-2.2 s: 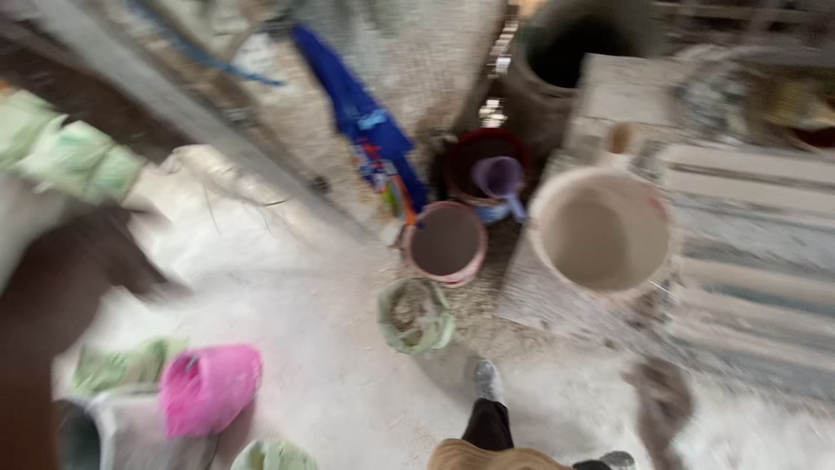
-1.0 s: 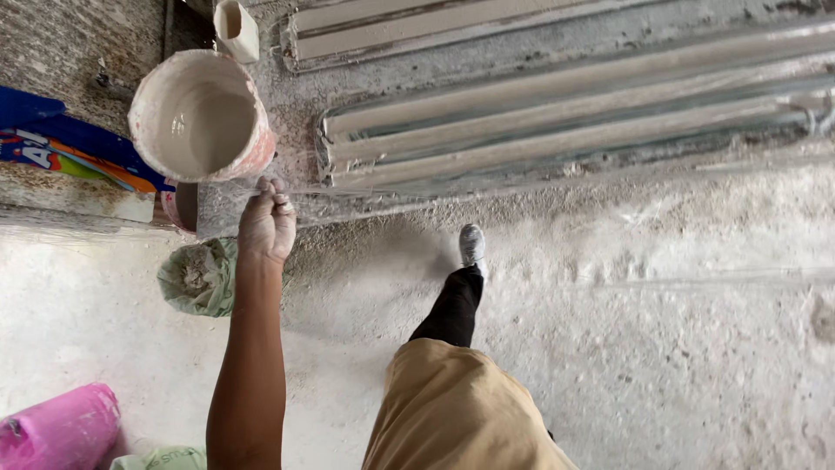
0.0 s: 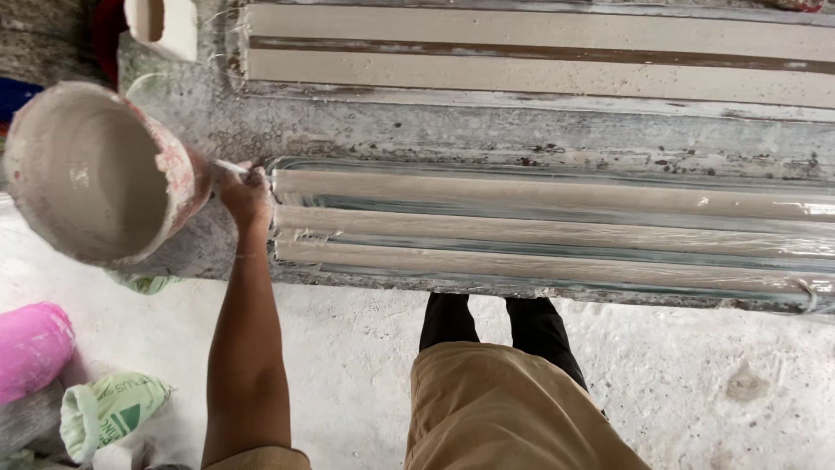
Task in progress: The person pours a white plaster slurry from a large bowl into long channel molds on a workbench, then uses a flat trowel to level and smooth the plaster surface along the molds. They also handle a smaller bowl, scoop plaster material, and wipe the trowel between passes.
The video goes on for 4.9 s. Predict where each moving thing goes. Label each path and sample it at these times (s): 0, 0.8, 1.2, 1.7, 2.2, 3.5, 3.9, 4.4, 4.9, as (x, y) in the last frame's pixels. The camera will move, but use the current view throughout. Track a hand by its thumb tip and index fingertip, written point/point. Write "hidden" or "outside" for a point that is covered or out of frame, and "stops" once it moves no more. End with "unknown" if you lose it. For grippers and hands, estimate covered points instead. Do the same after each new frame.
bundle of long white fibers: (548, 193) (582, 207) (629, 213) (755, 213) outside outside outside outside outside
left hand: (256, 150)/(244, 142) (257, 164)/(232, 158) (263, 188)/(209, 194) (700, 295)/(679, 271) outside outside outside outside outside
right hand: (806, 209)/(809, 207) outside outside outside outside outside outside outside outside

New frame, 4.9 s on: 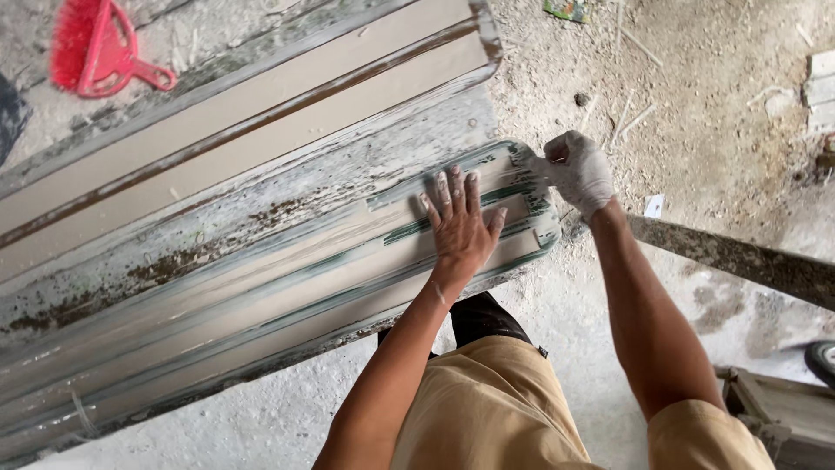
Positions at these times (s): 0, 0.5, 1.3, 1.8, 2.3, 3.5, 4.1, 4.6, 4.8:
bundle of long white fibers: (352, 238) (334, 238) (324, 242) (246, 245) stops
bundle of long white fibers: (72, 389) (72, 389) (72, 389) (72, 389) (72, 389) (226, 322) (252, 279) stops
left hand: (507, 207)/(471, 167) (526, 161)/(518, 163) (470, 202)/(471, 189) (429, 238)/(407, 201) (252, 296)/(212, 274) (100, 342)/(102, 357) (152, 329)/(164, 319) (331, 318)/(325, 305) (289, 312)/(276, 306)
right hand: (527, 158)/(546, 152) (595, 155)/(581, 166) (496, 172)/(503, 161) (446, 223)/(466, 178) (267, 301)/(273, 251) (168, 409)/(210, 400) (497, 219)/(484, 205) (510, 198)/(488, 201) (524, 194)/(507, 194)

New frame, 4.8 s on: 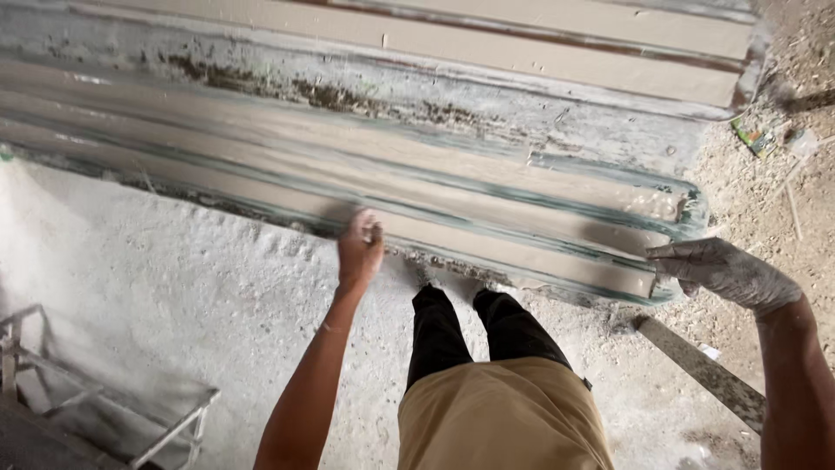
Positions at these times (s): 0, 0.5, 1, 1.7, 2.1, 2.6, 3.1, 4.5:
bundle of long white fibers: (352, 178) (349, 181) (354, 187) (374, 198) (380, 200) (362, 196) (348, 198) (318, 162)
left hand: (379, 219)/(368, 207) (328, 180)/(322, 144) (375, 197)/(352, 161) (572, 270)/(558, 223) (657, 298)/(651, 246) (677, 269)/(661, 264) (595, 262)/(600, 255) (253, 177)/(230, 140)
right hand: (664, 261)/(642, 252) (679, 269)/(665, 258) (683, 266)/(678, 260) (686, 276)/(692, 274) (700, 289)/(703, 287) (616, 267)/(670, 245) (620, 263)/(626, 256) (263, 197)/(293, 160)

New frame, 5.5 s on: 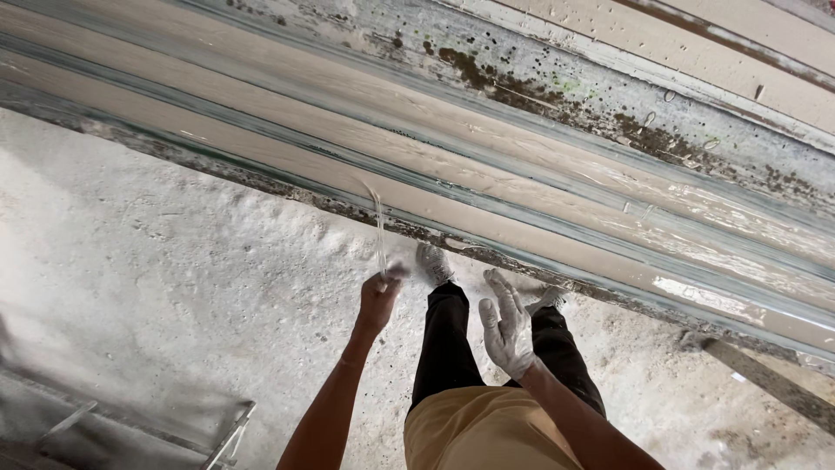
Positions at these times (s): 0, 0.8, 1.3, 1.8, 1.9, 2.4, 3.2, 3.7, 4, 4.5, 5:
bundle of long white fibers: (378, 228) (497, 244) (589, 255) (613, 268) (600, 262) (672, 304) (729, 330) (753, 339) (726, 328) (341, 149) (341, 149)
left hand: (403, 273)/(402, 280) (417, 174)/(430, 192) (587, 266)/(595, 260) (634, 318)/(613, 291) (644, 319)/(626, 284) (763, 357)/(756, 310) outside (831, 348)/(819, 338) (800, 352)/(804, 345) (760, 346)/(771, 331) (635, 386)/(639, 359)
right hand: (484, 302)/(488, 276) (674, 379)/(697, 391) outside outside outside outside outside/(824, 425) outside/(821, 351) (819, 348)/(820, 341) (781, 363)/(812, 338) (656, 328)/(687, 296)

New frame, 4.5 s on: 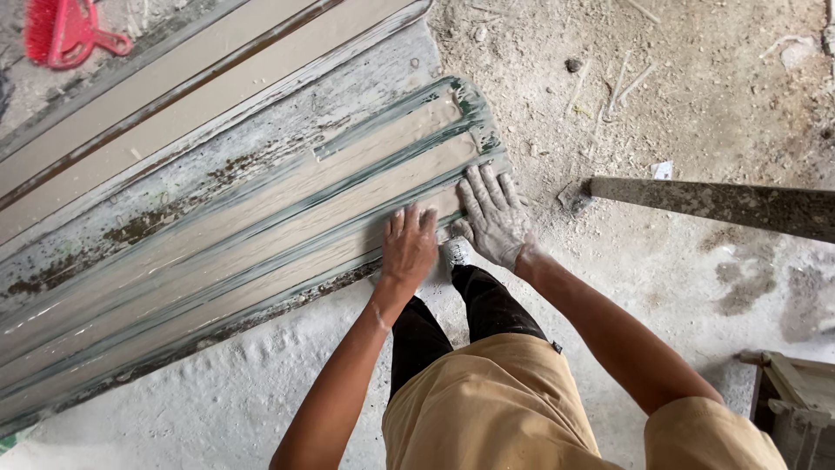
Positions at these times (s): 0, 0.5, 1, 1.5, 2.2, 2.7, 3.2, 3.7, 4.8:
left hand: (432, 225)/(431, 205) (339, 347)/(323, 325) (240, 419)/(227, 407) outside outside outside outside outside outside
right hand: (456, 225)/(465, 181) (353, 278)/(350, 236) (209, 308)/(209, 264) (51, 324)/(48, 282) outside outside outside outside outside

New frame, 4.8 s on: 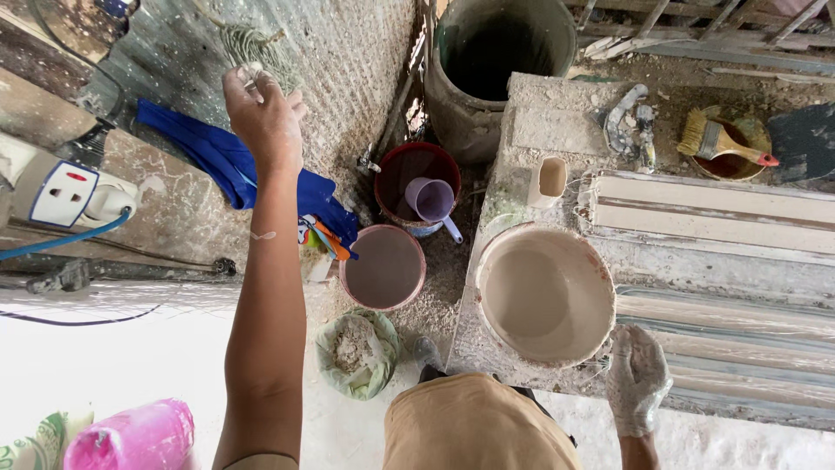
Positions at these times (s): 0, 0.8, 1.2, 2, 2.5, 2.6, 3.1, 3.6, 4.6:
small bunch of string loops: (250, 55) (276, 71) (277, 76) (266, 66) (276, 62) (279, 83) (375, 258) (589, 420) (676, 365)
left hand: (266, 76)/(260, 68) (303, 96)/(294, 95) (289, 91)/(284, 85) (278, 82)/(275, 86) (290, 82)/(282, 64) (293, 111)/(288, 92) (380, 266)/(382, 247) (596, 410)/(603, 396) (690, 374)/(673, 363)
right hand: (623, 337)/(627, 327) (608, 341)/(613, 331) (604, 343)/(608, 334) (606, 343)/(609, 333) (605, 346)/(607, 337) (608, 349)/(611, 341) (609, 363)/(612, 351) (639, 423)/(627, 407) (736, 382)/(730, 377)

